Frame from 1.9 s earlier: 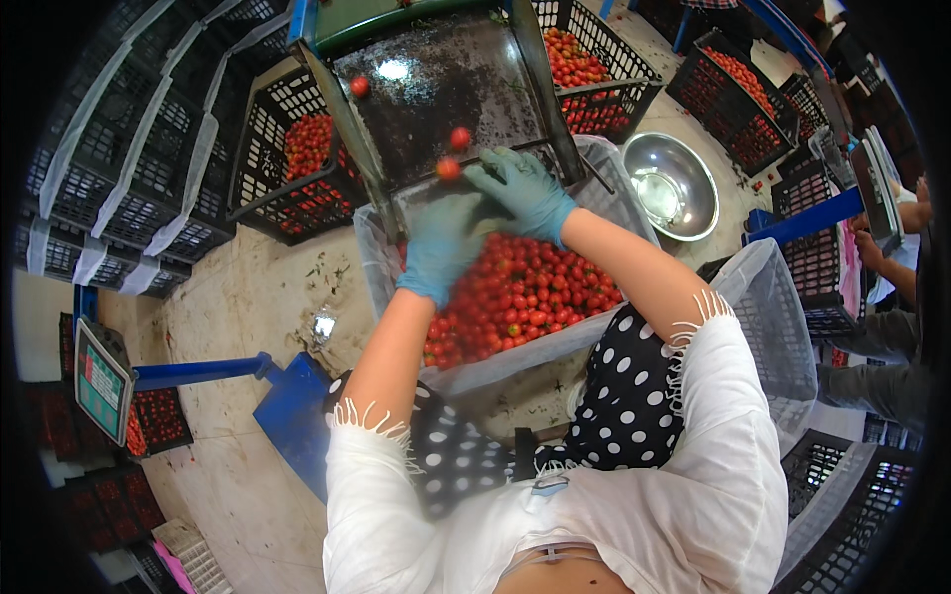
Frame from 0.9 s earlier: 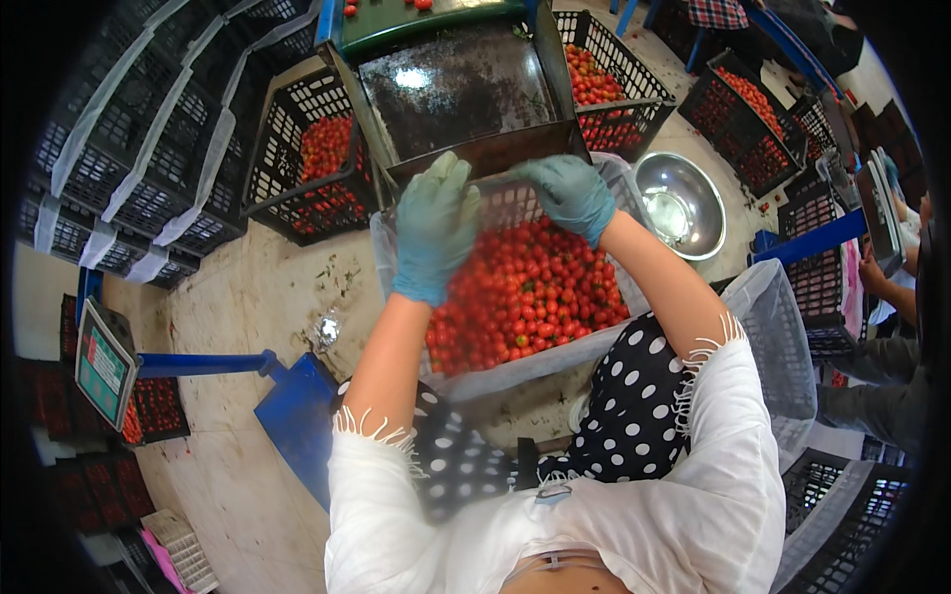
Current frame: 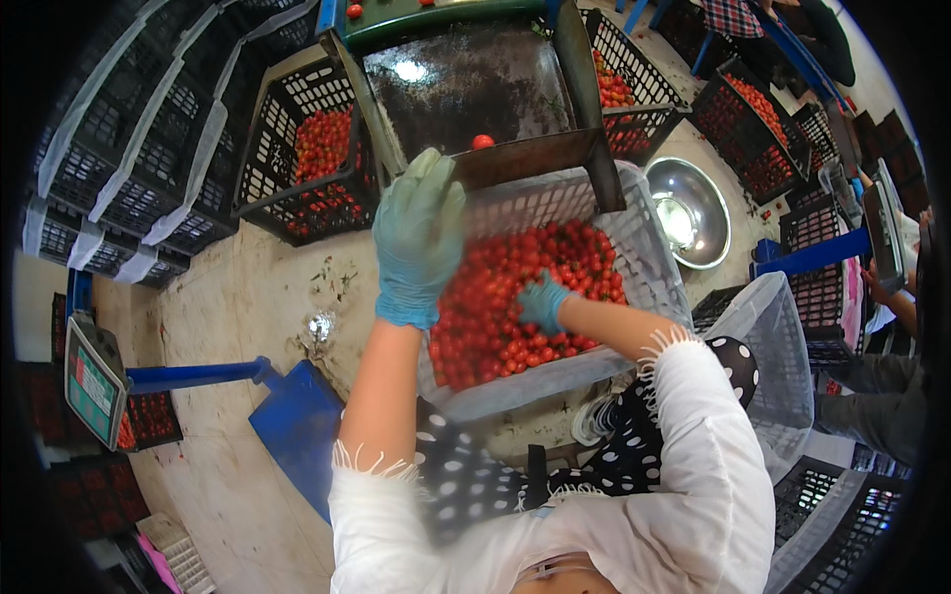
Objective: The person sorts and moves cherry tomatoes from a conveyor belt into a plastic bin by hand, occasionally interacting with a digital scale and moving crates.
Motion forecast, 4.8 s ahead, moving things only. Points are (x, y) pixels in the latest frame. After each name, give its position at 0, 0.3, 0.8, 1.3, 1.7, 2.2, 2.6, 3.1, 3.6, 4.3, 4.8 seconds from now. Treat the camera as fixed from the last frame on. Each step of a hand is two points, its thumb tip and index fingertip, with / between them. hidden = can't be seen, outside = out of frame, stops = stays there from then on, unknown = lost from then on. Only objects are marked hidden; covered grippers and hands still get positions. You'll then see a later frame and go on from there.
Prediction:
left hand: (450, 186)/(448, 159) (463, 185)/(464, 159) (467, 192)/(469, 169) (469, 208)/(470, 186) (472, 210)/(474, 189) (473, 209)/(478, 187) (480, 211)/(483, 193) (491, 215)/(495, 192) (493, 216)/(493, 193) stops
right hand: (546, 331)/(526, 321) (610, 282)/(598, 267) (594, 335)/(592, 330) (552, 351)/(548, 348) (538, 351)/(533, 343) (540, 352)/(543, 346) (539, 354)/(538, 345) (544, 358)/(552, 344) (545, 357)/(553, 343) (540, 352)/(550, 343) (536, 350)/(551, 343)

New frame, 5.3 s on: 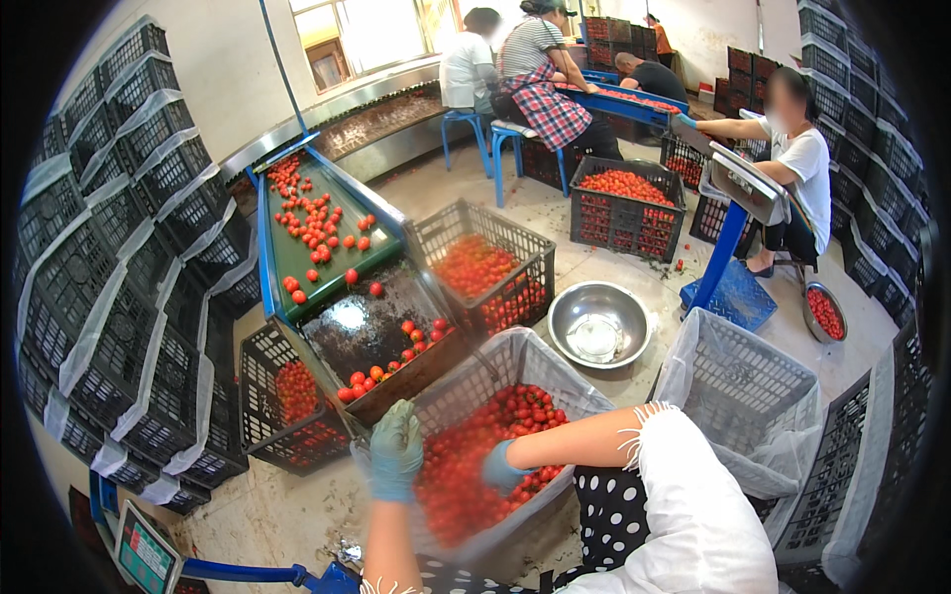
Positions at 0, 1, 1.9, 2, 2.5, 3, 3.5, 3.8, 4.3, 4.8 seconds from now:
dark metal chute gate: (412, 377) (412, 377) (412, 377) (412, 377) (412, 377) (412, 377) (422, 371) (432, 376) (440, 381) (442, 380)
left hand: (411, 419)/(408, 406) (405, 420)/(402, 404) (410, 420)/(405, 404) (407, 421)/(402, 406) (418, 420)/(411, 405) (418, 414)/(410, 400) (414, 405)/(385, 379) (426, 401)/(399, 375) (421, 399)/(408, 382) (421, 399)/(421, 397)
right hand: (505, 494)/(515, 485) (502, 491)/(501, 484) (501, 492)/(493, 487) (497, 494)/(490, 487) (508, 496)/(508, 484) (498, 484)/(488, 473) (448, 352)/(429, 337) (454, 354)/(451, 351) (462, 363)/(455, 360) (466, 361)/(454, 359)

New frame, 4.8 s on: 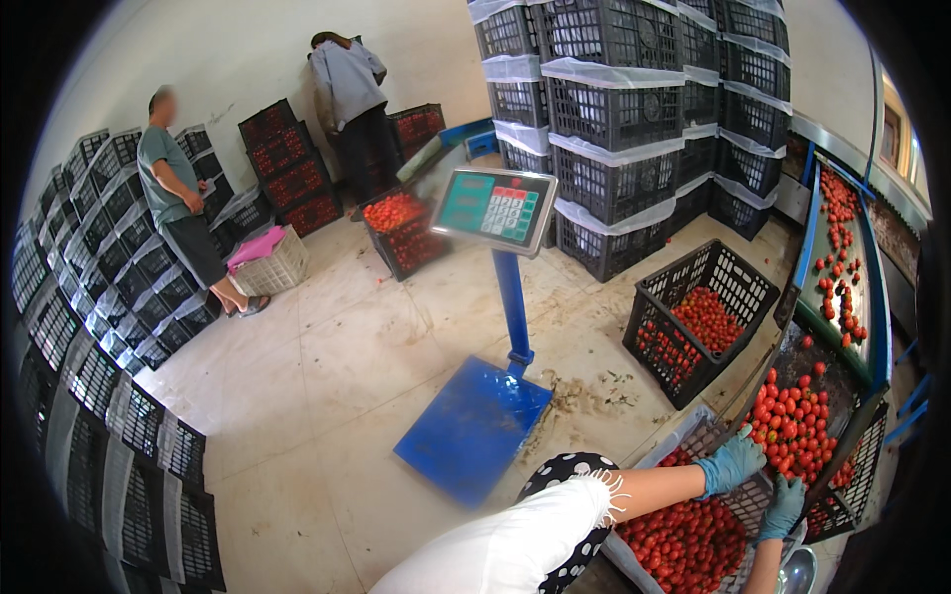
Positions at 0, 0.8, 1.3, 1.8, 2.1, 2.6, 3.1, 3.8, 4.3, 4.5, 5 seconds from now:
bunch of red cherry tomatoes: (792, 428) (792, 428) (792, 428) (792, 428) (792, 428) (785, 425) (785, 429) (780, 434) (780, 437) stops
left hand: (752, 463)/(753, 461) (751, 464)/(752, 463) (755, 462)/(758, 455) (747, 462)/(759, 454) (735, 469)/(751, 459) (723, 474)/(751, 461) (721, 498)/(758, 467) (721, 499)/(759, 454) (719, 498)/(759, 457) (718, 507)/(759, 466) (714, 520)/(758, 475)
right hand: (781, 491)/(782, 478) (777, 493)/(779, 476) (774, 497)/(776, 477) (756, 506)/(764, 485) (747, 501)/(760, 488) (755, 489)/(786, 462) (753, 486)/(792, 466) (748, 490)/(801, 475) (744, 497)/(795, 475) (738, 495)/(787, 470) (749, 491)/(790, 469)

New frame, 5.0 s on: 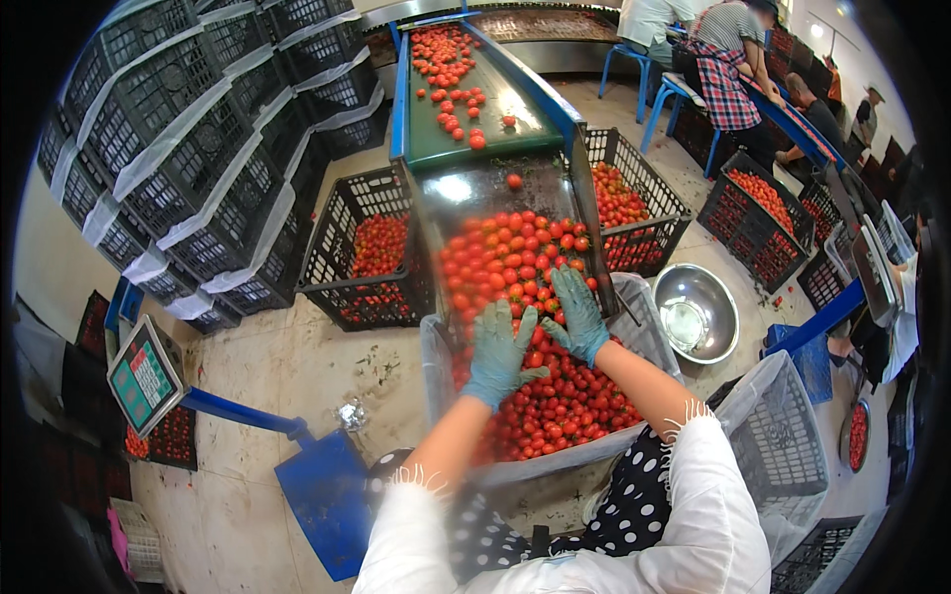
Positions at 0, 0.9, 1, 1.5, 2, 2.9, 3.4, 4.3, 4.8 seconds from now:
bunch of red cherry tomatoes: (514, 273) (511, 276) (511, 277) (509, 280) (501, 279) (508, 274) (509, 286) (503, 301) (490, 303)
left hand: (545, 370)/(531, 309) (546, 375)/(529, 307) (545, 379)/(531, 311) (546, 369)/(536, 313) (545, 360)/(535, 317) (547, 360)/(542, 317) (545, 359)/(541, 312) (545, 378)/(556, 324) (554, 380)/(560, 316)
right hand: (542, 323)/(556, 272) (546, 333)/(544, 283) (546, 336)/(544, 285) (542, 345)/(540, 294) (518, 301)/(507, 278) (513, 294)/(507, 272) (556, 255)/(552, 231) (570, 243)/(574, 231) (487, 249)/(468, 238)

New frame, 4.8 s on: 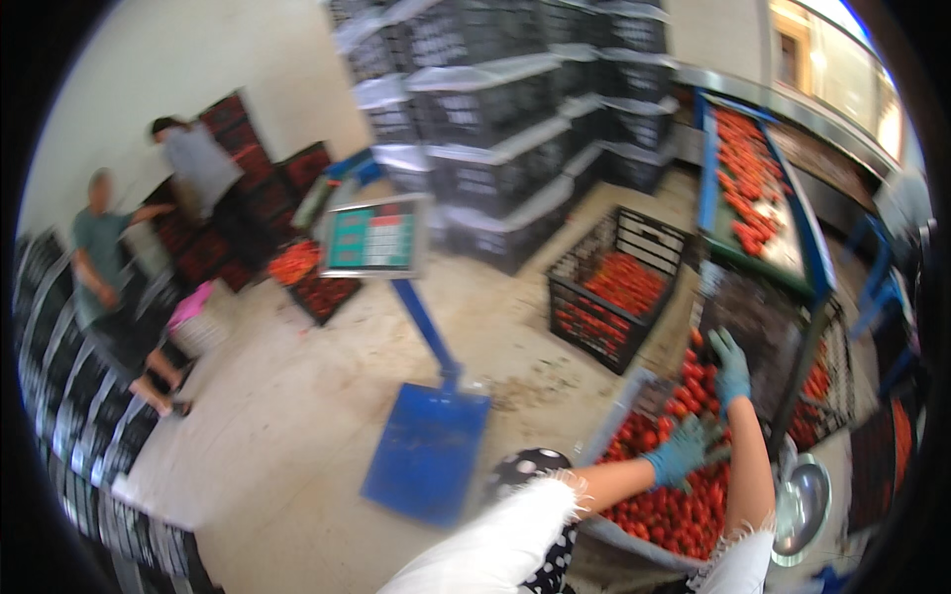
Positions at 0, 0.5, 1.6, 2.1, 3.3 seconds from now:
dark metal chute gate: (727, 417) (727, 417) (726, 396) (739, 395) (739, 395)
bunch of red cherry tomatoes: (695, 398) (676, 440) hidden hidden hidden
left hand: (686, 490)/(732, 444) (693, 493)/(722, 469) (708, 464)/(703, 459) (691, 455)/(699, 445) (661, 393)/(677, 379)
right hand: (717, 354)/(710, 336) (702, 430)/(691, 422) (762, 373)/(762, 368) (713, 553)/(710, 552) (618, 522)/(611, 511)

